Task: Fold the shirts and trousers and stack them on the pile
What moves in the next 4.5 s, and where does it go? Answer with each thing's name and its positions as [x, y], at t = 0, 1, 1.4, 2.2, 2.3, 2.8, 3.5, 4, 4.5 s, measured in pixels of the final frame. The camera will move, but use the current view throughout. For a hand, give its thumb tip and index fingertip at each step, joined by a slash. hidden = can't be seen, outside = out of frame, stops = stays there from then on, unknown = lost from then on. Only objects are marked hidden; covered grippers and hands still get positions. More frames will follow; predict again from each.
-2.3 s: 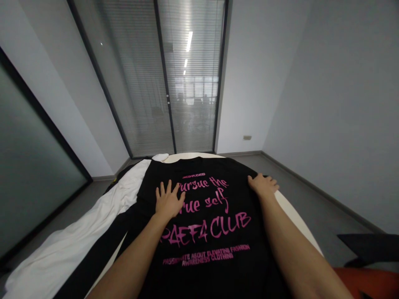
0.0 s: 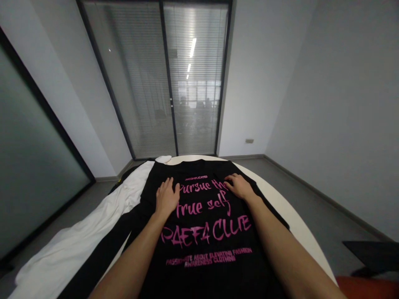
left hand: [177, 185]/[172, 178] [155, 184]/[156, 174] [155, 184]/[155, 174] [157, 184]/[160, 179] [157, 182]/[159, 176] [156, 175]/[158, 166] [186, 198]/[187, 191] [194, 204]/[194, 204] outside
right hand: [224, 182]/[225, 181] [220, 183]/[223, 176] [218, 184]/[221, 177] [238, 178]/[236, 177] [237, 177]/[237, 177] [237, 173]/[236, 173] [248, 183]/[255, 181] [247, 189]/[250, 191] [248, 190]/[253, 192]

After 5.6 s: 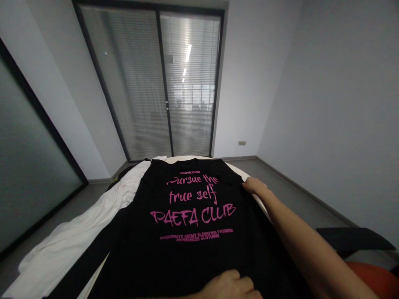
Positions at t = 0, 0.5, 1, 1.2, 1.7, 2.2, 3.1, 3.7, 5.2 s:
left hand: outside outside [228, 295]/[245, 269] outside/[245, 265] [157, 178]/[154, 173] [147, 181]/[149, 175] [150, 178]/[147, 171] [152, 175]/[147, 168] [154, 165]/[153, 155]
right hand: [243, 185]/[247, 185] [238, 177]/[241, 176] [238, 180]/[235, 176] [237, 177]/[235, 177] [200, 180]/[203, 175] [168, 238]/[167, 230] outside unknown

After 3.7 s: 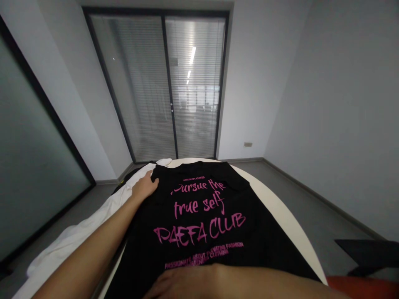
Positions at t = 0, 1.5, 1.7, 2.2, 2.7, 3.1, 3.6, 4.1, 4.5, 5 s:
left hand: [157, 179]/[152, 171] [159, 168]/[158, 158] [158, 169]/[156, 160] [156, 175]/[152, 165] [153, 180]/[155, 172] [157, 177]/[155, 168] [163, 190]/[157, 178] [161, 200]/[163, 193] [160, 201]/[159, 197] [170, 210]/[166, 206]

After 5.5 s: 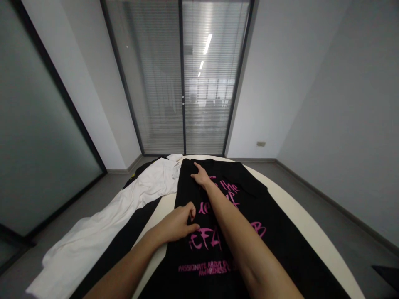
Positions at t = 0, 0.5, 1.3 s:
black T-shirt with pink lettering: [218, 229] [223, 232] [234, 245]
left hand: [199, 227]/[195, 219] [201, 242]/[195, 227] outside/[224, 297]
right hand: [191, 175]/[194, 163] [198, 185]/[200, 178] [210, 213]/[199, 211]

